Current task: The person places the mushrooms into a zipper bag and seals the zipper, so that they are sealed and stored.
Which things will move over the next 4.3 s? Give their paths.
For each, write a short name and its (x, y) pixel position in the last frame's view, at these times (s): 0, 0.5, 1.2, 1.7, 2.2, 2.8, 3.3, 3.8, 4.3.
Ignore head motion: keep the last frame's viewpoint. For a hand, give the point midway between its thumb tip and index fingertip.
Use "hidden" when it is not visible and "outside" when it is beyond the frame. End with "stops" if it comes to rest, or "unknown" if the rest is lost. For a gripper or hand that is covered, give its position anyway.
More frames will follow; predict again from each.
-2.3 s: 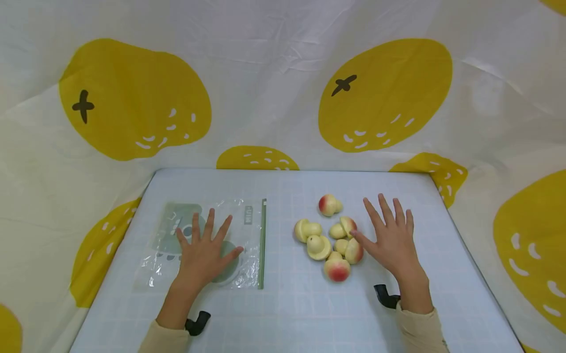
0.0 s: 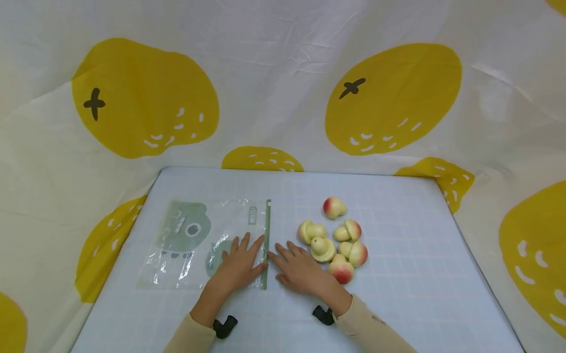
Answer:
left hand: (264, 252) (269, 260) (254, 256) stops

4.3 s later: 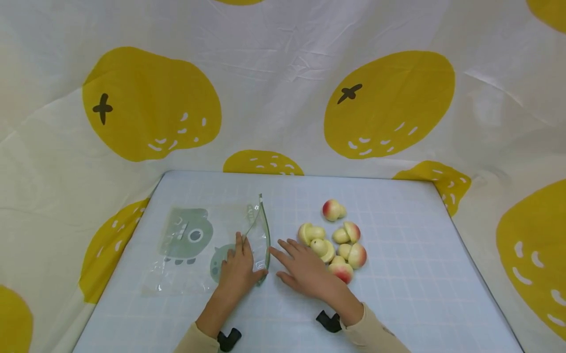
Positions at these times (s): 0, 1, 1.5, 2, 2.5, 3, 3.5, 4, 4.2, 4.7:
cream toy mushroom with red cap: (348, 233) (348, 233) (348, 233) (348, 233) (347, 234) (346, 234) (347, 232) (346, 226) (343, 225) (321, 224)
right hand: (272, 264) (335, 226) (344, 222) (352, 218) (349, 227) (348, 229) (349, 227) (349, 221) (345, 220) (323, 218)

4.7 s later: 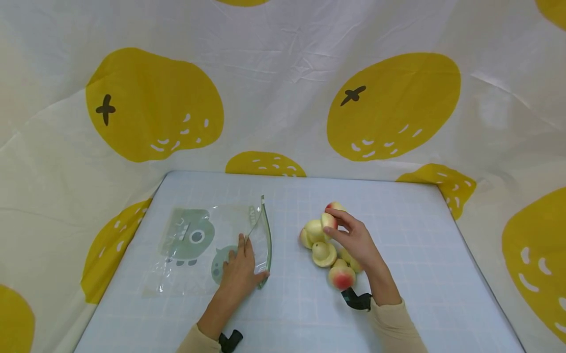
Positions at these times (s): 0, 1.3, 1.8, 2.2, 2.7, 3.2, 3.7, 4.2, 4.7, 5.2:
cream toy mushroom with red cap: (323, 227) (267, 232) (261, 230) (259, 229) (249, 225) (238, 220) (227, 218) stops
right hand: (325, 221) (264, 228) (257, 229) (256, 228) (259, 228) (253, 227) (244, 224) (254, 227) (270, 228) (293, 224)

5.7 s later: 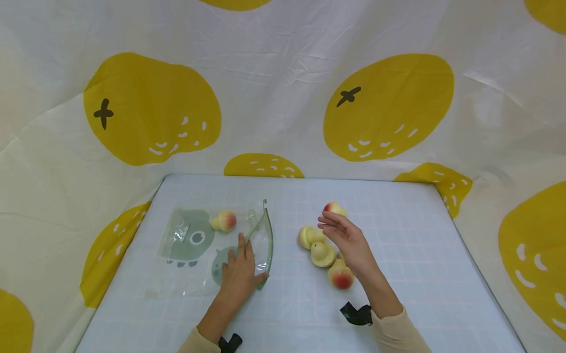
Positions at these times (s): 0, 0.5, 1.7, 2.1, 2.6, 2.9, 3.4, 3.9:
right hand: (323, 223) (352, 228) (358, 254) (360, 253) (359, 256) (359, 256) (360, 255) (362, 248)

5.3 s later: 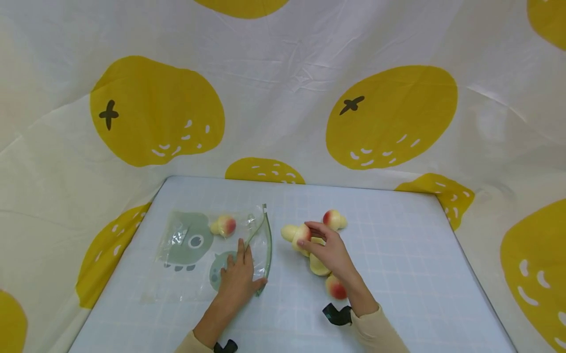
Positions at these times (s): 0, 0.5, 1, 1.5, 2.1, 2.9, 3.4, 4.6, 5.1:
cream toy mushroom with red cap: (297, 236) (275, 238) (263, 241) (258, 236) (246, 228) (229, 224) stops
right hand: (300, 235) (277, 237) (262, 240) (258, 234) (256, 233) (243, 232) (249, 235) (287, 235) (317, 236)

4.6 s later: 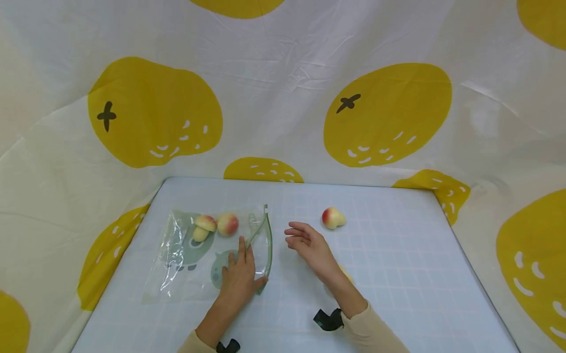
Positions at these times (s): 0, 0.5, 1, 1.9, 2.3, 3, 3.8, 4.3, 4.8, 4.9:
cream toy mushroom with red cap: (339, 280) (339, 280) (339, 280) (339, 280) (339, 281) (340, 282) (349, 262) (339, 247) (312, 238) (308, 236)
right hand: (287, 233) (316, 233) (342, 244) (344, 269) (343, 272) (345, 276) (355, 260) (346, 246) (318, 236) (313, 236)

